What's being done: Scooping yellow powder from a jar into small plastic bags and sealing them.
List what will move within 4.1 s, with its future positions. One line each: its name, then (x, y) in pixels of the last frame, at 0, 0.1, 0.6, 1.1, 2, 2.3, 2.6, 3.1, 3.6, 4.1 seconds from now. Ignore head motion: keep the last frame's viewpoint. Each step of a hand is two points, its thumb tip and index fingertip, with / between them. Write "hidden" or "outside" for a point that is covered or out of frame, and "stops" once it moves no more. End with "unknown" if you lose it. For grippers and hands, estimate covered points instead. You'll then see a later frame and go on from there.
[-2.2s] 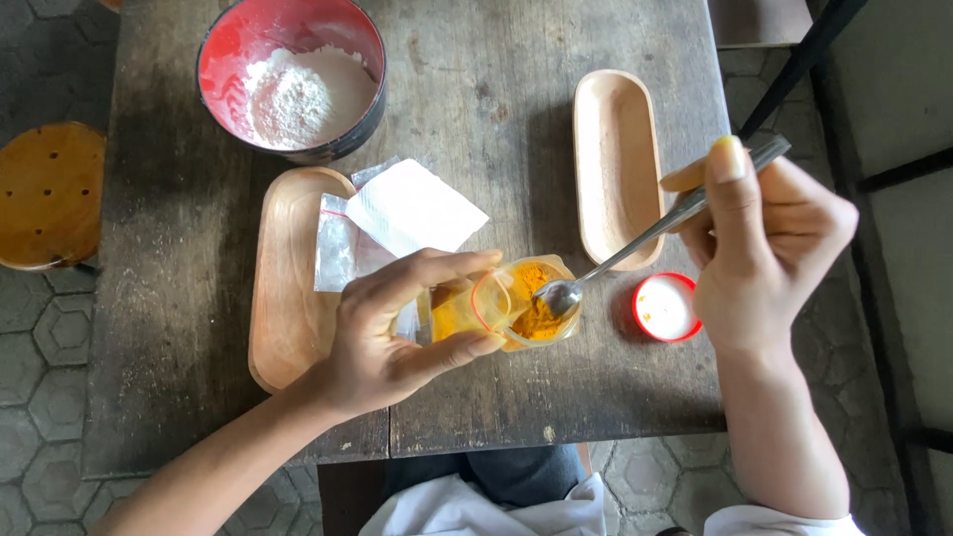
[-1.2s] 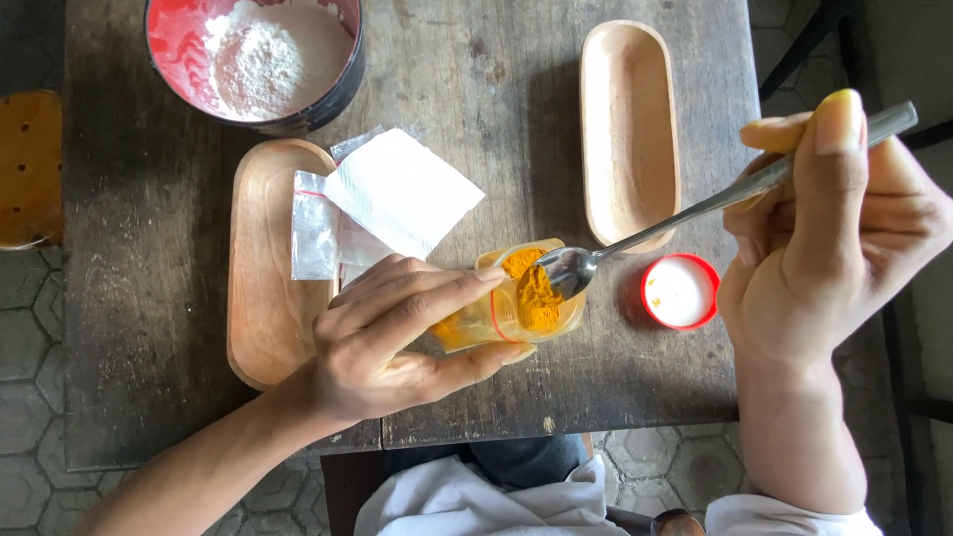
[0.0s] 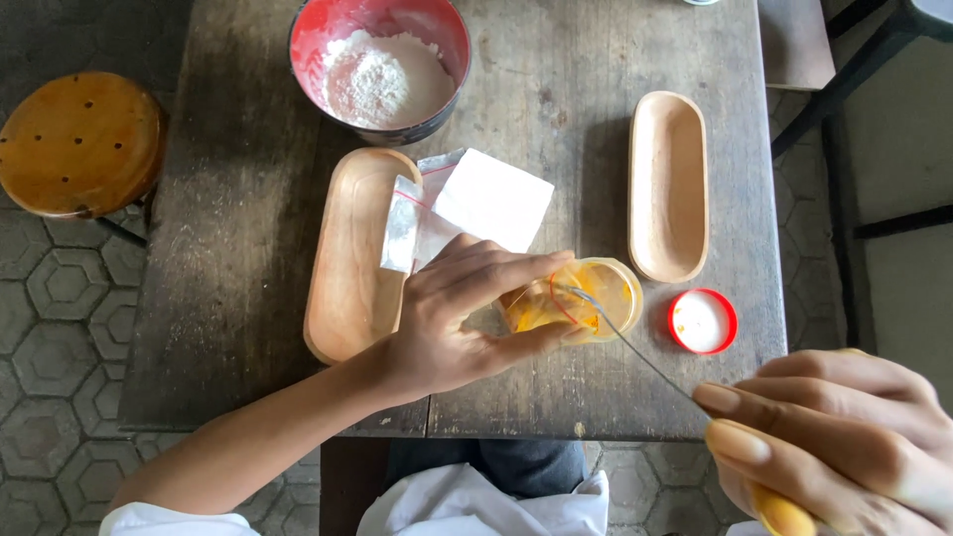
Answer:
long metal spoon: (663, 375) (662, 371) (807, 314) (660, 307) (655, 225) (681, 178) stops
clear jar of yellow powder: (600, 298) (600, 298) (600, 298) (600, 298) (604, 216) (613, 195) stops
small zip bag of yellow powder: (542, 304) (539, 305) (556, 287) (560, 277) (518, 228) (500, 219) (517, 220) (547, 276) (569, 271) (573, 285)
left hand: (576, 329)/(558, 261) (572, 328)/(557, 257) (573, 325)/(563, 241) (566, 298)/(568, 245) (512, 217)/(535, 190) (478, 181)/(539, 186) (474, 210)/(550, 209) (554, 271)/(563, 257) (547, 269)/(569, 248) (552, 284)/(562, 270)
right hand: (730, 456)/(735, 423) (738, 467)/(745, 440) outside/(951, 319) (693, 308)/(661, 289) (578, 262)/(623, 161) (713, 256)/(821, 137) (510, 295)/(517, 244) (545, 311)/(536, 310) (581, 280)/(572, 259) (577, 277)/(573, 271)

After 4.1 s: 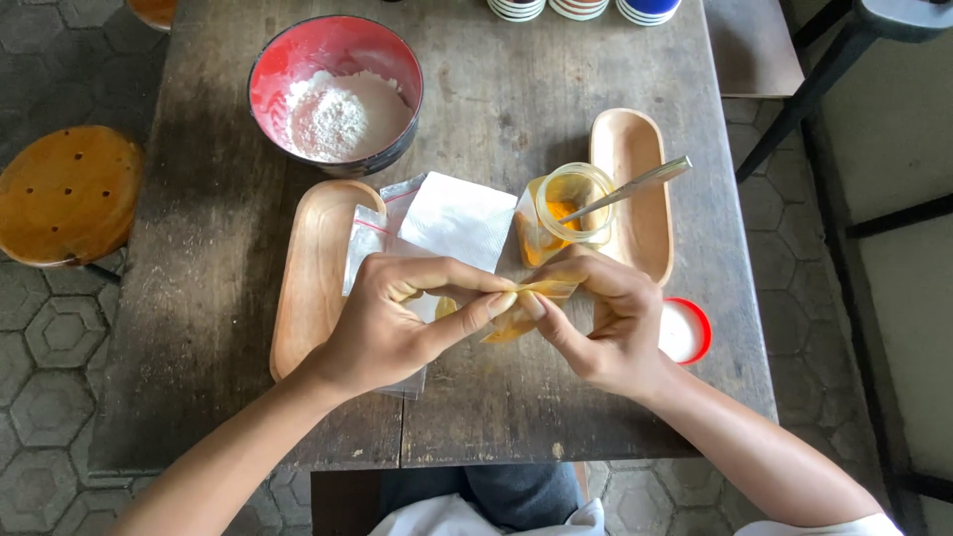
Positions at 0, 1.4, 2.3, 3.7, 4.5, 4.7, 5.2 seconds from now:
small zip bag of yellow powder: (524, 307) (494, 315) (516, 299) (506, 348) (511, 282) (501, 314) (533, 317)
left hand: (501, 307)/(512, 292) (491, 278)/(502, 287) (510, 296)/(527, 283) (502, 290)/(518, 267) (487, 279)/(497, 272) (493, 285)/(507, 286) (499, 323)/(522, 290)
right hand: (527, 298)/(526, 292) (534, 329)/(527, 296) (536, 285)/(540, 282) (524, 323)/(516, 324) (546, 287)/(553, 288) (547, 302)/(537, 291) (535, 312)/(529, 312)

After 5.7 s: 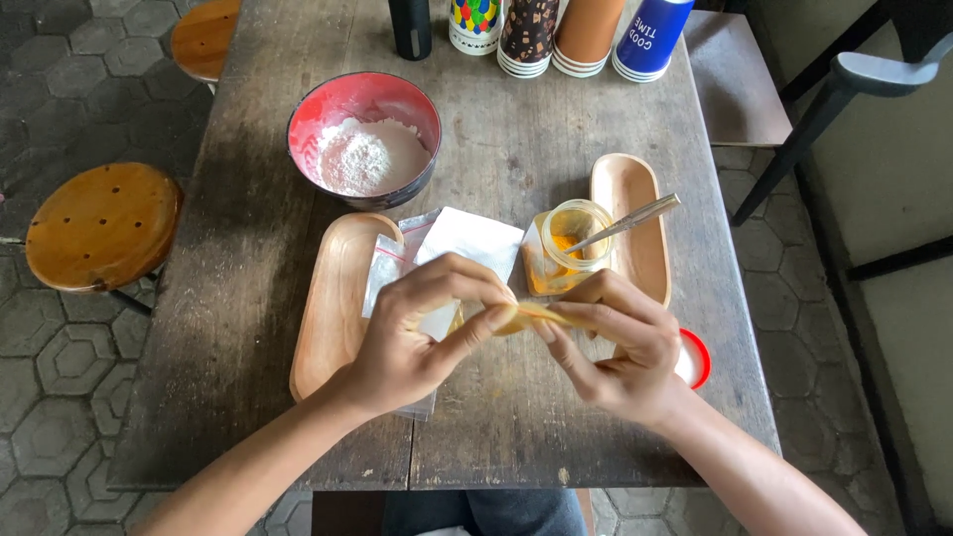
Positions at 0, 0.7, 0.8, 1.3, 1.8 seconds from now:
small zip bag of yellow powder: (527, 317) (524, 325) (518, 322) (390, 283) (357, 232)
left hand: (507, 317)/(516, 306) (504, 315)/(515, 309) (501, 316)/(509, 311) (296, 246)/(301, 221) (324, 279)/(321, 265)
right hand: (540, 317)/(540, 318) (536, 320)/(544, 318) (538, 325)/(543, 324) (419, 279)/(412, 276) (382, 236)/(368, 224)

